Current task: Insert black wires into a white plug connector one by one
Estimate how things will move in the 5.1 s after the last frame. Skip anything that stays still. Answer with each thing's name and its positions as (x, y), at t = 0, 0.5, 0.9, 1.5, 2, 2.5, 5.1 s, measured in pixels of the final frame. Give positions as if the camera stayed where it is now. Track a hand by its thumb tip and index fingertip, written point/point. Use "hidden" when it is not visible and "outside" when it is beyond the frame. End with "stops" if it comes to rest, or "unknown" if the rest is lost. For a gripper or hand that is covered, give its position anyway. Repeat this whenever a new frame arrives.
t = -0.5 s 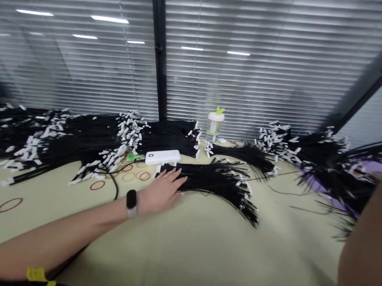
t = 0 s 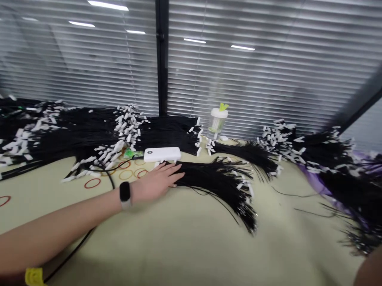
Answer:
black wire harness with white plug connectors: hidden hidden (293, 189) (238, 208) (232, 218) (231, 223) (266, 190)
left hand: (175, 185)/(185, 175) (204, 178)/(202, 163) (197, 159)/(206, 157) (201, 169)/(205, 171) (197, 170)/(197, 177) (198, 174)/(198, 181) (156, 152)/(156, 151)

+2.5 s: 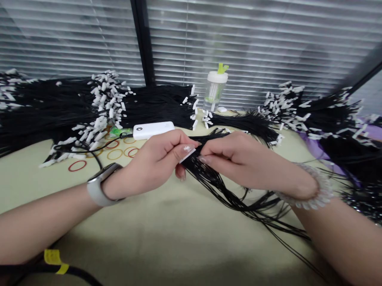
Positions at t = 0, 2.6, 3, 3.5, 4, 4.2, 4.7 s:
black wire harness with white plug connectors: (236, 199) (276, 159) (325, 79) (320, 90) hidden (347, 118) (282, 179)
left hand: (194, 146)/(195, 155) (142, 125)/(143, 124) (160, 127)/(162, 136) (182, 139)/(158, 160) (182, 122)/(174, 133) (192, 61)/(188, 81) (197, 144)/(204, 157)

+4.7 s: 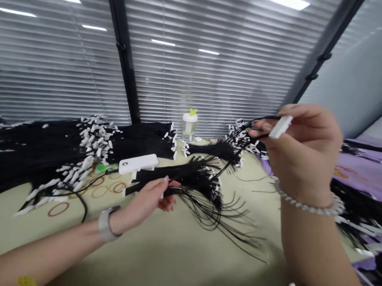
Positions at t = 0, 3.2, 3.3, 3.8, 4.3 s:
black wire harness with white plug connectors: (212, 199) (190, 228) (190, 228) (190, 227) (191, 230)
left hand: (170, 179)/(177, 186) (163, 200)/(164, 212) (164, 202)/(165, 214) (165, 208)/(165, 218) (166, 202)/(164, 215)
right hand: (266, 134)/(286, 116) (170, 221)/(168, 230) (170, 220)/(168, 231) (170, 223)/(176, 231) (170, 218)/(170, 226)

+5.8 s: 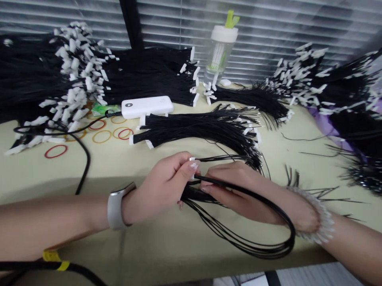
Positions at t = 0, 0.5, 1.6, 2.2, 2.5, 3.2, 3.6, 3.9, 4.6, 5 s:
black wire harness with white plug connectors: (239, 214) (240, 215) (217, 194) (216, 190) (221, 195) (212, 211) (211, 213) (211, 214) (210, 216) (210, 219)
left hand: (198, 161)/(192, 178) (200, 163)/(194, 179) (177, 158)/(177, 174) (172, 153)/(176, 169) (177, 159)/(178, 177) (183, 168)/(182, 194) (185, 174)/(182, 198) (188, 172)/(183, 196) (189, 178)/(182, 199) (189, 179)/(181, 201)
right hand: (203, 186)/(211, 193) (202, 190)/(199, 191) (343, 89)/(317, 90) (245, 164)/(248, 169) (294, 108)/(289, 93) (215, 185)/(206, 183) (212, 186)/(204, 187) (212, 187)/(206, 187) (211, 192)/(204, 194) (209, 191)/(212, 199)

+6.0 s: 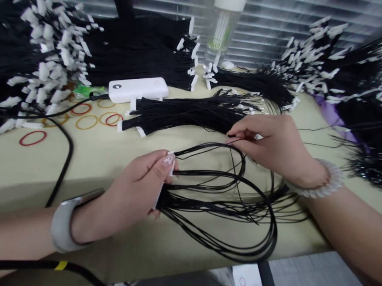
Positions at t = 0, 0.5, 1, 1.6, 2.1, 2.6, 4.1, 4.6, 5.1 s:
black wire harness with white plug connectors: (221, 203) (224, 196) (222, 201) (222, 202) (218, 196) (217, 199) (206, 215) (220, 196) (227, 201)
left hand: (173, 157)/(172, 174) (165, 149)/(167, 161) (169, 154)/(174, 166) (175, 161)/(178, 173) (175, 156)/(174, 175) (175, 161)/(172, 182) (184, 176)/(174, 196) (167, 147)/(172, 159) (170, 150)/(173, 162)
right hand: (230, 143)/(233, 136) (244, 183)/(273, 179) (217, 197)/(221, 203) (195, 194)/(194, 201) unknown

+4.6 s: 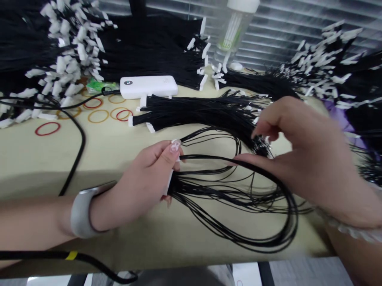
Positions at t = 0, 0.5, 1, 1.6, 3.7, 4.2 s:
black wire harness with white plug connectors: (230, 192) (237, 197) (239, 202) (238, 203) (230, 192) (221, 206)
left hand: (180, 142)/(182, 155) (182, 146)/(183, 158) (185, 165)/(181, 182) (189, 167)/(184, 185) (188, 147)/(186, 161) (191, 157)/(188, 177)

